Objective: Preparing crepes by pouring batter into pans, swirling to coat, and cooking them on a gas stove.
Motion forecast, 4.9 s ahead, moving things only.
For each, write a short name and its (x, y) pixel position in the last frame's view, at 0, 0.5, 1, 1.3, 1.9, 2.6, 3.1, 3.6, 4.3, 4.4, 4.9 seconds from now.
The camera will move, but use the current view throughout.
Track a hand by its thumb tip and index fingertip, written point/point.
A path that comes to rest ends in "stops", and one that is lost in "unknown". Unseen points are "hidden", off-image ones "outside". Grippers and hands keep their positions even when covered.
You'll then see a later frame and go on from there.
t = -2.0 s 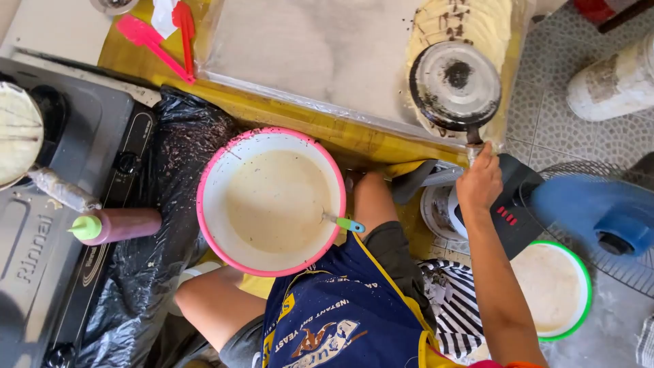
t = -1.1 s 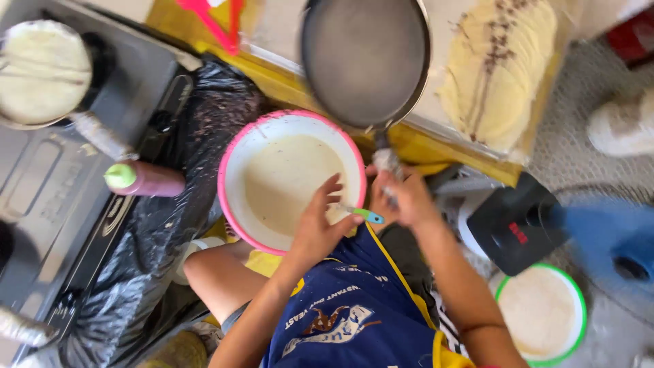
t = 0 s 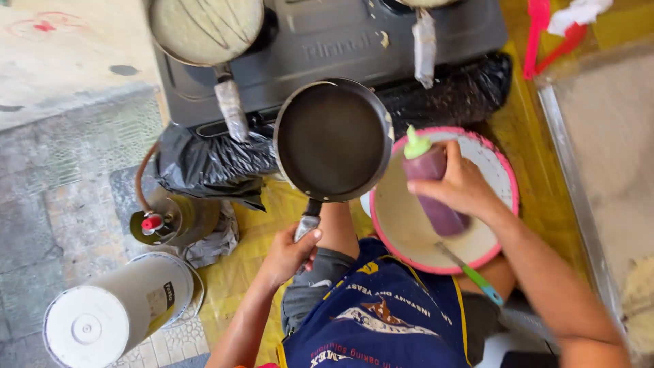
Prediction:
small black frying pan with wrapped handle: (333, 140) (447, 193) (387, 140) (211, 89) (374, 19) (607, 291) outside outside (401, 164) (403, 170) (430, 177)
chocolate squeeze bottle with green cap: (434, 186) (501, 265) (496, 158) (379, 109) (373, 107) (367, 105) stops
metal ladle with green handle: (468, 272) (468, 272) (468, 272) (468, 272) (468, 272) (468, 272) (468, 272) (468, 272) (468, 272) (468, 272) (460, 261)
red silicone spatula: (563, 47) (563, 47) (563, 47) (563, 47) (566, 38) (552, 359) outside outside (559, 78) (579, 47) (562, 68)
left hand: (320, 232)/(317, 240) (404, 257)/(395, 260) (351, 230)/(343, 236) (253, 226)/(261, 229) (374, 160)/(369, 170) (516, 310)/(497, 309) outside outside (378, 255)/(368, 255) (380, 256)/(369, 258) (391, 243)/(374, 248)
right hand: (405, 193)/(436, 152) (465, 258)/(486, 226) (475, 151)/(513, 126) (360, 120)/(392, 92) (556, 47)/(573, 39) (543, 367)/(545, 358) outside outside (536, 105)/(560, 72) (550, 70)/(587, 51) (470, 276)/(476, 270)

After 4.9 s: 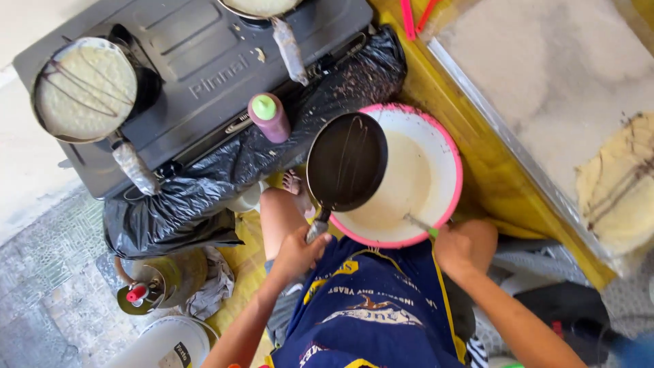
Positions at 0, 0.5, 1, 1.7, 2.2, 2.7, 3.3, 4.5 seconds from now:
small black frying pan with wrapped handle: (346, 162) (362, 164) (370, 153) (383, 123) (416, 186) (432, 178) (393, 178) outside
small black frying pan with wrapped handle: (260, 6) (260, 6) (260, 6) (260, 6) (260, 6) (260, 6) (260, 6) outside
metal ladle with green handle: (423, 226) (455, 207) (431, 185) (440, 177) (448, 180) (472, 167) (423, 215) (440, 235)
left hand: (330, 235)/(318, 245) (322, 219)/(303, 222) (343, 203)/(336, 218) (363, 207)/(366, 216) (378, 228)/(368, 239) (380, 237)/(376, 246) (341, 224)/(322, 224) (323, 73)/(325, 91)
right hand: (437, 236)/(444, 228) (502, 234)/(502, 222) (489, 232)/(481, 211) (511, 236)/(495, 215) (488, 232)/(496, 212) (506, 228)/(520, 213) (453, 245)/(448, 227) outside

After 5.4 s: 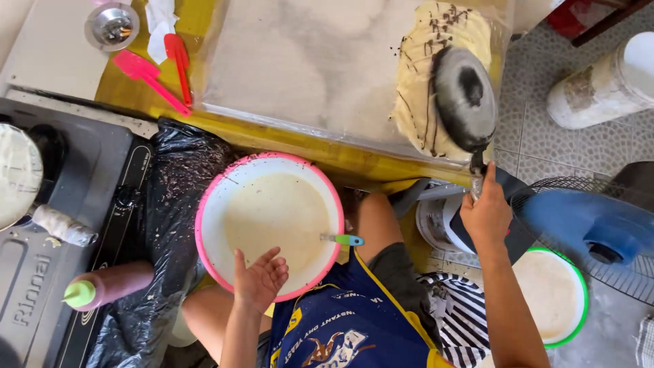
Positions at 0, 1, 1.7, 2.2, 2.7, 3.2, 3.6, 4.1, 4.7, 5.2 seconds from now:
small black frying pan with wrapped handle: (465, 99) (241, 149) outside outside (244, 262) (157, 286) outside (208, 263) (221, 249) (193, 252)
chocolate squeeze bottle with green cap: (109, 285) (109, 285) (109, 285) (146, 287) (312, 270) (215, 235) (106, 301) stops
metal ladle with green handle: (341, 239) (341, 239) (341, 239) (341, 239) (341, 239) (341, 239) (341, 239) (325, 238) (306, 238) (257, 228)
left hand: (230, 252)/(275, 249) (344, 250)/(333, 235) outside outside (277, 324)/(282, 337) (222, 365)/(232, 367) outside (245, 331)/(246, 350) (234, 307)/(237, 322) (217, 304)/(231, 316)
right hand: (466, 193)/(491, 164) (345, 212)/(322, 223) (274, 233)/(268, 204) (141, 311)/(137, 257) (300, 295)/(294, 248) (214, 258)/(204, 217) (121, 324)/(108, 274) (351, 232)/(355, 232) (363, 238)/(347, 224) (329, 231)/(304, 222)

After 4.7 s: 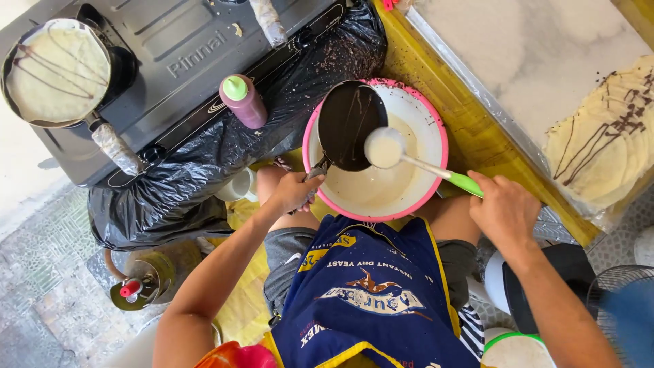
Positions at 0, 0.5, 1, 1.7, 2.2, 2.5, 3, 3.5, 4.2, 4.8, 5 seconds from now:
small black frying pan with wrapped handle: (353, 126) (339, 109) (363, 85) (406, 146) (411, 145) (365, 135) (366, 144) (373, 140) (378, 137) (367, 140) (365, 140)
metal ladle with green handle: (424, 167) (411, 124) (422, 132) (444, 142) (455, 137) (434, 173) (408, 196) (415, 197) (425, 204) stops
left hand: (322, 180)/(313, 194) (319, 166)/(318, 184) (351, 169)/(356, 182) (366, 197)/(359, 211) (365, 201)/(362, 215) (329, 192)/(311, 194) (320, 194)/(310, 197) (330, 196)/(311, 200) (330, 193)/(316, 198) (351, 206)/(348, 225) (350, 209)/(348, 225)
right hand: (479, 197)/(471, 178) (467, 167)/(459, 144) (484, 178)/(473, 156) (480, 189)/(485, 167) (488, 186)/(497, 166) (466, 204)/(467, 187) (431, 211)/(424, 204) (419, 163)/(430, 153) (517, 242)/(525, 249) (202, 215)/(199, 208) (171, 206)/(181, 164)

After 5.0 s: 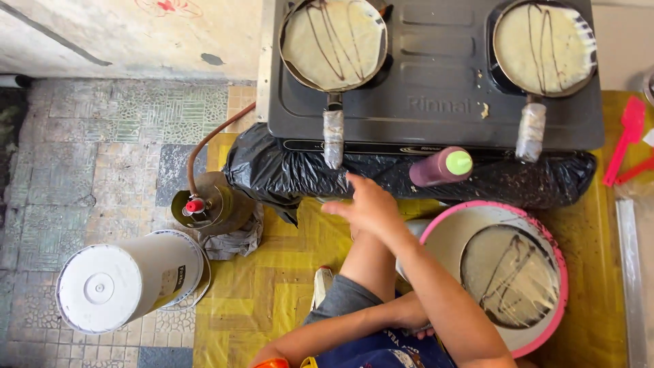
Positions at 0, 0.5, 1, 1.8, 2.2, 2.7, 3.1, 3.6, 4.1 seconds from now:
small black frying pan with wrapped handle: (544, 47) (544, 47) (544, 47) (544, 47) (544, 47) (563, 49) (544, 52) (528, 68) (528, 68)
small black frying pan with wrapped handle: (509, 276) (517, 209) (506, 198) (329, 37) (327, 42) stops
small black frying pan with wrapped handle: (333, 42) (348, 15) outside outside outside outside outside outside outside
left hand: (441, 316)/(430, 328) (437, 259)/(432, 268) (430, 251)/(407, 264) (332, 118)/(335, 138) (360, 116)/(319, 118) (525, 120)/(506, 135) (507, 123)/(495, 129) (500, 204)/(487, 236) (482, 293)/(466, 307)
right hand: (324, 204)/(348, 171) (351, 108)/(339, 108) outside/(648, 297) outside/(609, 337) outside/(604, 351) outside outside outside outside

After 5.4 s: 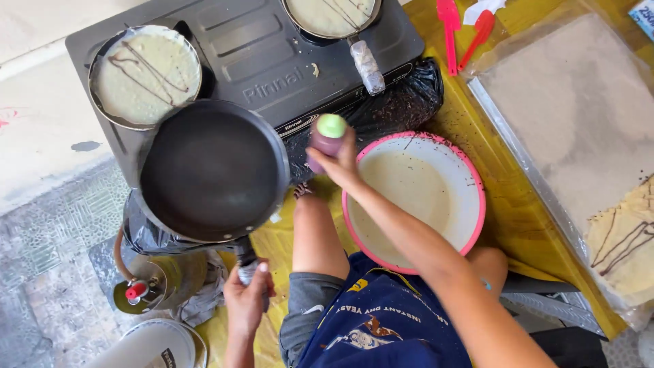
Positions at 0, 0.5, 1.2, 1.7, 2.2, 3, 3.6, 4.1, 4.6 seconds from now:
small black frying pan with wrapped handle: (214, 172) (435, 220) (373, 156) (264, 145) (401, 178) (423, 181) (412, 169) (414, 184) (390, 171)
chocolate squeeze bottle with green cap: (326, 143) (498, 240) (471, 181) (325, 127) stops
metal ladle with green handle: (485, 284) (485, 284) (485, 284) (485, 284) (485, 284) (485, 284) (485, 284) (485, 284) (444, 239)
left hand: (264, 264)/(265, 269) (399, 278)/(385, 282) (356, 248)/(348, 256) (292, 248)/(285, 263) (385, 257)/(365, 266) (394, 258)/(382, 267) (384, 251)/(376, 260) (389, 250)/(376, 266) (359, 235)/(342, 247)
right hand: (311, 152)/(335, 123) (467, 257)/(485, 223) (448, 183)/(475, 154) (331, 145)/(359, 107) (429, 134)/(416, 146) outside/(520, 352) unknown

